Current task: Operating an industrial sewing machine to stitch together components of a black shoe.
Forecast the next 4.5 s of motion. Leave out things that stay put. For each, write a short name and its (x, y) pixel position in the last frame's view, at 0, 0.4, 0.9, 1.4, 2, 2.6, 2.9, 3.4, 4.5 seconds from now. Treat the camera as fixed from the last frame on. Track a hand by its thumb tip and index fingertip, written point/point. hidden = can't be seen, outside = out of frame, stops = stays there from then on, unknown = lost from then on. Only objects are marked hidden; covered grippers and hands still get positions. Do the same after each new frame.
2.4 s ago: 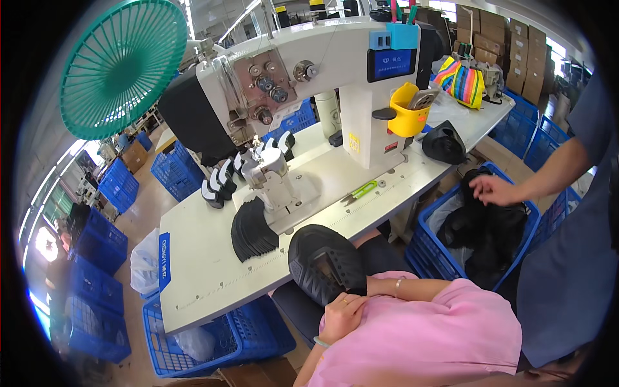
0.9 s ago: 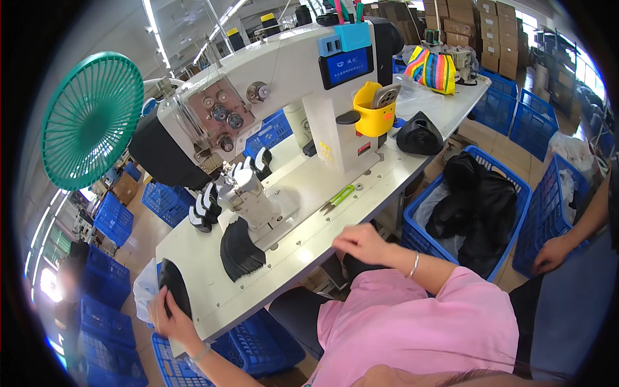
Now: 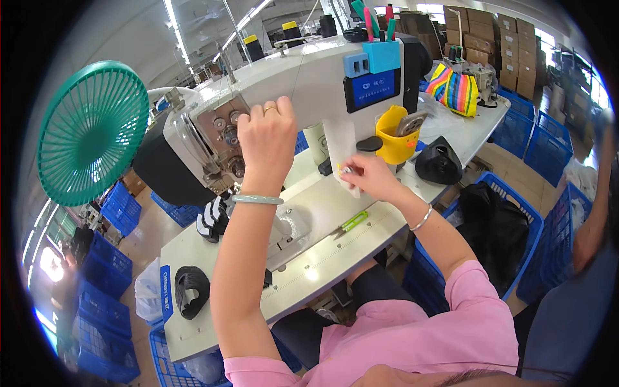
green thread snips: (352, 223) (352, 223) (352, 223) (352, 223) (352, 223) (352, 223) (352, 223) (352, 223) (363, 214)
empty metal bobbin: (346, 171) (297, 113) (292, 115) (286, 110) stops
left hand: (278, 117)/(279, 111) (305, 149)/(303, 161) (300, 150)/(316, 161) (313, 159)/(318, 181) (308, 167)/(320, 181) (286, 164)/(289, 197) (283, 168)/(288, 200) (286, 172)/(288, 203) (266, 208)/(269, 239)
right hand: (341, 182)/(344, 178) (284, 124)/(283, 108) (289, 129)/(292, 113) (276, 121)/(290, 108) (312, 117)/(314, 116) (285, 125)/(297, 128) (302, 136)/(307, 139) (303, 111)/(312, 119) (349, 230)/(342, 224)

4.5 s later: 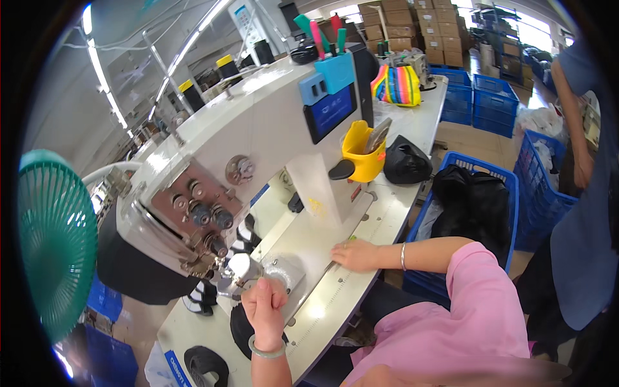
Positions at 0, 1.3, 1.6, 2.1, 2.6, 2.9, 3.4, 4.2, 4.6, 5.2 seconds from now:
black shoe upper: (407, 162) (407, 162) (407, 162) (407, 162) (407, 162) (407, 162) (405, 164) (334, 285) (281, 307) (182, 268)
green thread snips: (350, 241) hidden (329, 92) (340, 90) (343, 234) (358, 229) stops
metal bobbin with black thread: hidden (307, 154) (314, 98) (319, 93) (320, 88) (320, 88) hidden hidden hidden hidden
left hand: (258, 278)/(272, 306) (268, 208)/(293, 190) (288, 188)/(303, 173) (297, 192)/(313, 182) (381, 326)/(387, 304) (357, 344)/(359, 330) (339, 320)/(343, 305) (339, 378)/outside (304, 334)/(287, 321) (240, 323)/(220, 304)
right hand: (339, 260)/(331, 256) (309, 153)/(314, 158) (314, 98)/(329, 99) (330, 104)/(341, 93) (345, 245)/(340, 235) (373, 203)/(379, 205) (424, 147)/(422, 145) (392, 230)/(385, 232) (335, 277)/(321, 283) (280, 278)/(260, 276)

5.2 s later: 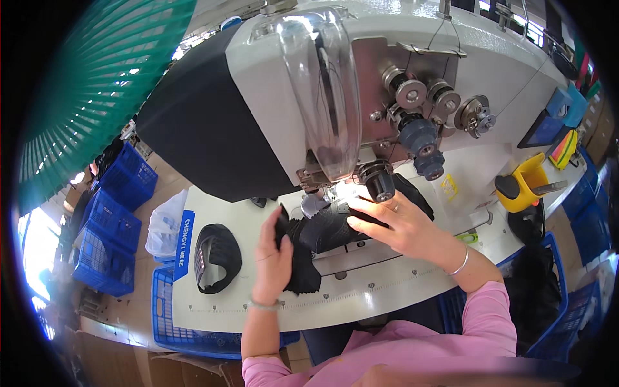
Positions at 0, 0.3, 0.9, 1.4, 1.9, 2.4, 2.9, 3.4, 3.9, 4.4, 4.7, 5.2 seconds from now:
curved black fabric strip: (284, 226) (312, 219) (313, 225) (314, 225) (321, 222) (317, 242) (318, 226) (315, 223) (317, 255) (321, 259) (330, 269) (335, 261)
left hand: (288, 241)/(281, 209) (316, 256)/(327, 223) (317, 248)/(328, 220) (317, 247)/(330, 215) (322, 248)/(329, 213) (314, 232)/(321, 215) (317, 237)/(326, 218) (317, 233)/(324, 211) (320, 229)/(323, 212) (322, 231)/(323, 213) (327, 231)/(326, 210) (303, 245)/(325, 221)
right hand: (371, 232)/(355, 219) (370, 237)/(348, 225) (372, 235)/(353, 223) (383, 233)/(351, 219) (386, 224)/(351, 219) (374, 226)/(351, 217) (378, 223)/(351, 211) (362, 247)/(349, 222) (351, 238)/(348, 208) (351, 236)/(349, 211) (355, 227)/(355, 207) (363, 217)/(369, 207)

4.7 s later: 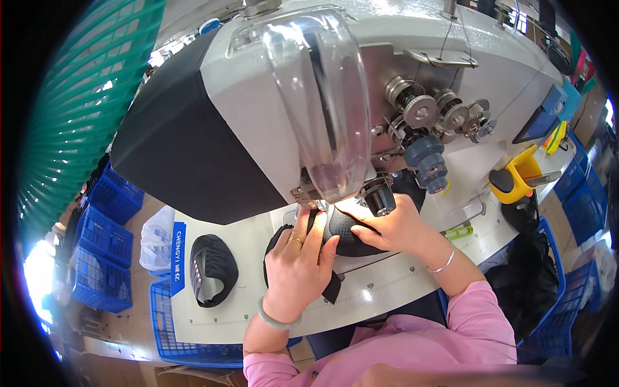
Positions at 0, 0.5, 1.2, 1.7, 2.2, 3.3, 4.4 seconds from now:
black shoe upper: (354, 228) (356, 225) (354, 227) (351, 217) (347, 215) (360, 218) (357, 222)
curved black fabric strip: (329, 275) (333, 267) (349, 255) (344, 232) (355, 250) (358, 235) (351, 238)
left hand: (323, 237)/(321, 216) (300, 252)/(320, 227) (309, 249)/(324, 222) (309, 235)/(315, 217) (316, 243)/(326, 225) stops
right hand: (351, 230)/(349, 210) (359, 221)/(363, 209) (360, 245)/(345, 221) (364, 239)/(344, 232) (357, 246)/(347, 231) (360, 233)/(344, 221) (359, 240)/(344, 226)

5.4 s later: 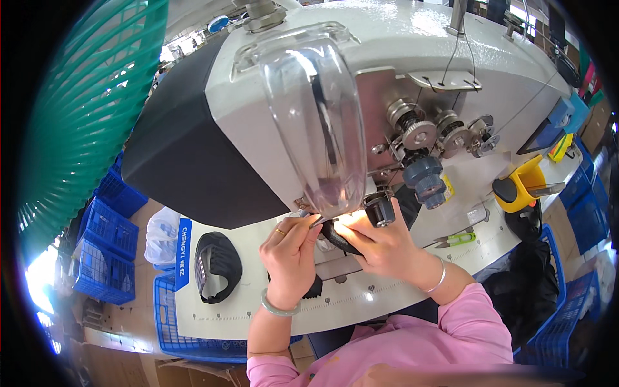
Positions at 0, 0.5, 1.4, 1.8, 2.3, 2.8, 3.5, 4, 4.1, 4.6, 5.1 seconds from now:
left hand: (317, 233)/(316, 219) (319, 246)/(327, 229) (317, 230)/(319, 220) (321, 243)/(329, 229) (318, 245)/(329, 231) (316, 241)/(329, 226) (318, 239)/(326, 227) (315, 238)/(328, 227) (315, 237)/(328, 226) (316, 234)/(327, 222) (315, 239)/(328, 225)
right hand: (357, 250)/(339, 230) (361, 250)/(342, 235) (339, 248)/(336, 233) (352, 255)/(343, 238) (360, 253)/(345, 238) (353, 252)/(346, 239) (353, 254)/(338, 236) (356, 252)/(342, 239) (356, 251)/(343, 238) (354, 250)/(348, 239) (347, 250)/(337, 232)

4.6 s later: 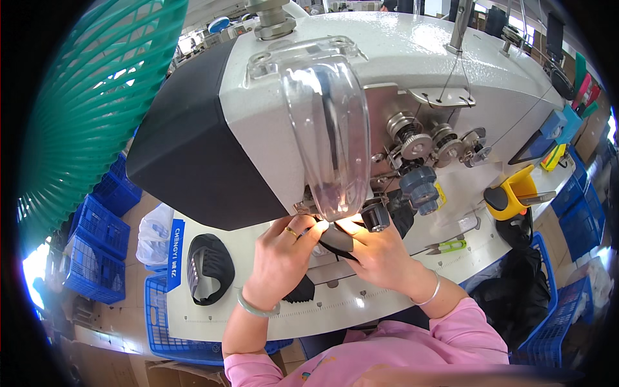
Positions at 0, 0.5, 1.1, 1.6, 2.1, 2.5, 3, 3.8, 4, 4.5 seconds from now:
curved black fabric strip: (337, 239) (337, 240) (333, 240) (333, 239) (326, 233) (331, 238) (330, 233) (325, 230) (323, 229) (325, 224)
right hand: (347, 255)/(342, 243) (340, 255)/(331, 237) (340, 256)/(337, 241) (349, 252)/(336, 238) (353, 251)/(336, 237) (352, 250)/(337, 234) (346, 253)/(342, 233) (345, 238)/(341, 216) (345, 239)/(344, 221) (341, 241)/(339, 216)

